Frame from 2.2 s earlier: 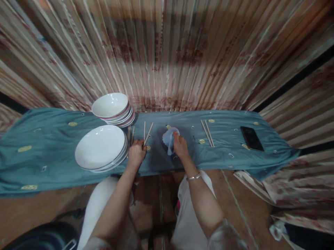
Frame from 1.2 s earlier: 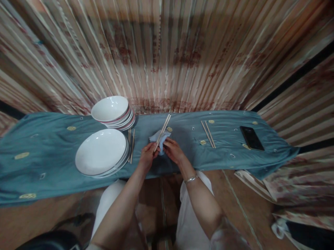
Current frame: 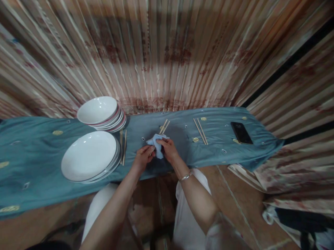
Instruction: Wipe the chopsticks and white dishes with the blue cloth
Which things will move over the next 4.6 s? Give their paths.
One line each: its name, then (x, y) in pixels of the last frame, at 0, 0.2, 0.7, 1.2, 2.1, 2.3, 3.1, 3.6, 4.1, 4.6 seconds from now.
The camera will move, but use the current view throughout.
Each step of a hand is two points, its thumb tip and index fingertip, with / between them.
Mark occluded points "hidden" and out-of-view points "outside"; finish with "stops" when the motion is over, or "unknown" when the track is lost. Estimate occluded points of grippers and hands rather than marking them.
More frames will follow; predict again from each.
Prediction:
blue cloth: (157, 144) (166, 138) (172, 137) (159, 146) (163, 143) (160, 145) (161, 145) (162, 145) (158, 156) (158, 165)
pair of wooden chopsticks: (160, 135) (165, 139) (164, 141) (162, 137) (164, 138) (162, 137) (166, 139) (162, 139) (155, 151) (155, 158)
left hand: (156, 146)/(155, 151) (159, 149)/(159, 152) (159, 151)/(156, 154) (157, 148)/(156, 152) (160, 150)/(158, 154) (158, 149)/(157, 153) (161, 151)/(161, 154) (159, 148)/(159, 152) (152, 145)/(154, 146) (154, 149)/(154, 150)
right hand: (156, 140)/(156, 140) (167, 133)/(167, 134) (172, 131)/(172, 134) (159, 141)/(159, 143) (163, 139)/(164, 141) (160, 141)/(160, 142) unknown

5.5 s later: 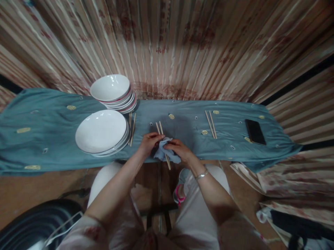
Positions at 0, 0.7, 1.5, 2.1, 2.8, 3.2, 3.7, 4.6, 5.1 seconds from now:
blue cloth: (165, 151) (168, 159) (175, 154) (181, 152) (216, 140) (218, 140) (203, 142) (172, 145) (171, 140)
pair of wooden chopsticks: (164, 144) (157, 135) (155, 127) (170, 132) (212, 124) (216, 125) (215, 125) stops
pair of wooden chopsticks: (132, 130) (132, 130) (132, 130) (132, 130) (132, 130) (132, 130) (132, 130) (132, 130) (140, 127)
left hand: (166, 135)/(161, 139) (160, 129)/(157, 132) (160, 129)/(159, 131) (176, 135)/(172, 140) (192, 140)/(191, 137) (187, 145)/(189, 142) (182, 145)/(183, 142) (150, 148)/(152, 140) (143, 141)/(142, 131)
right hand: (163, 148)/(163, 148) (163, 154)/(166, 156) (173, 152)/(172, 152) (174, 145)/(173, 148) (210, 134)/(210, 138) (218, 133)/(220, 134) unknown

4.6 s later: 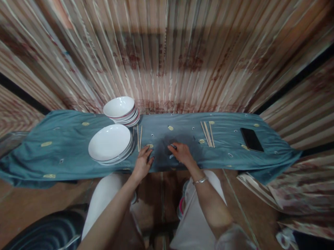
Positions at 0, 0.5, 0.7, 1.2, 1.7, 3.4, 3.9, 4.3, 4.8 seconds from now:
blue cloth: (172, 154) (170, 149) (171, 147) (172, 146) (171, 147) (168, 135) (167, 141) (169, 141) (180, 136)
pair of wooden chopsticks: (139, 138) (143, 138) (144, 137) (150, 136) (152, 138) (166, 124) (170, 129) (171, 129) (174, 133)
left hand: (152, 157)/(153, 149) (146, 151)/(145, 141) (144, 150)/(145, 140) (147, 151)/(149, 142) (148, 149)/(149, 145) (165, 137)/(167, 140) (167, 141)/(167, 146) (168, 142)/(167, 147) (170, 146)/(170, 150)
right hand: (169, 147)/(171, 150) (168, 142)/(170, 138) (173, 141)/(172, 139) (176, 139)/(173, 135) (173, 140)/(171, 131) (176, 132)/(172, 135) (166, 140)/(168, 142) (169, 138)/(171, 139) (182, 131)/(183, 133)

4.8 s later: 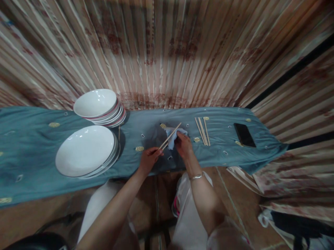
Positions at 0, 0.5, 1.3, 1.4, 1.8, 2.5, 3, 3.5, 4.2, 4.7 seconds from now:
blue cloth: (174, 136) (162, 145) (173, 138) (174, 138) (175, 136) (163, 145) (166, 143) (166, 142) (165, 142) (169, 140)
pair of wooden chopsticks: (169, 138) (164, 134) (168, 141) (167, 144) (167, 145) (165, 138) (167, 138) (167, 143) (167, 137) (168, 139)
right hand: (176, 131)/(177, 133) (159, 141)/(161, 144) (172, 132)/(175, 136) unknown

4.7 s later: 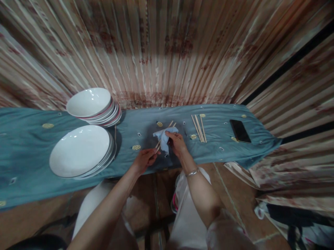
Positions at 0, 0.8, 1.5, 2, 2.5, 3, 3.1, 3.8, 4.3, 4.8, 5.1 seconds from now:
blue cloth: (165, 138) (161, 141) (158, 151) (154, 163) (155, 171) (157, 170) (157, 167) (157, 173) (159, 171) (158, 166) (160, 168)
pair of wooden chopsticks: (164, 137) (162, 134) (157, 145) (151, 157) (142, 151) (146, 151) (148, 152) (142, 150) (148, 152) (149, 153) (147, 149)
left hand: (159, 149)/(159, 154) (159, 147)/(157, 155) (149, 141)/(149, 141) (154, 144)/(155, 146) (145, 139)/(145, 141) (148, 141)/(149, 141) (151, 143)/(151, 143) (145, 139)/(143, 142) (150, 142)/(150, 143) (151, 143)/(151, 143) (149, 138)/(148, 140)
right hand: (165, 132)/(169, 137) (160, 135)/(164, 140) (156, 146)/(157, 147) (152, 157)/(153, 157) (150, 166)/(152, 168) (153, 164)/(155, 165) (152, 162)/(155, 162) (152, 170)/(154, 170) (154, 167)/(158, 168) (153, 161)/(159, 163) (155, 163)/(158, 165)

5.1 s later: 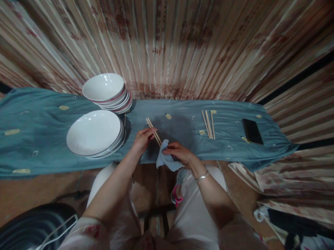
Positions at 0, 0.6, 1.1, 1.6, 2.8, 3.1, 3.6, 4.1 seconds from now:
blue cloth: (166, 158) (170, 156) (188, 149) (192, 145) (206, 145) (220, 137) (218, 140) (174, 143)
pair of wooden chopsticks: (157, 137) (158, 131) (164, 134) (191, 126) (207, 122) stops
left hand: (158, 128)/(156, 130) (164, 135)/(162, 135) (168, 135)/(165, 135) (192, 130)/(189, 132) (201, 131)/(206, 127) (203, 131)/(208, 127) (196, 133)/(201, 125) (150, 129)/(145, 119)
right hand: (161, 152)/(164, 155) (166, 150)/(169, 153) (188, 144)/(185, 141) (188, 141)/(187, 141) (208, 134)/(209, 138) (219, 134)/(219, 135) (215, 131)/(210, 133) (173, 133)/(170, 135)

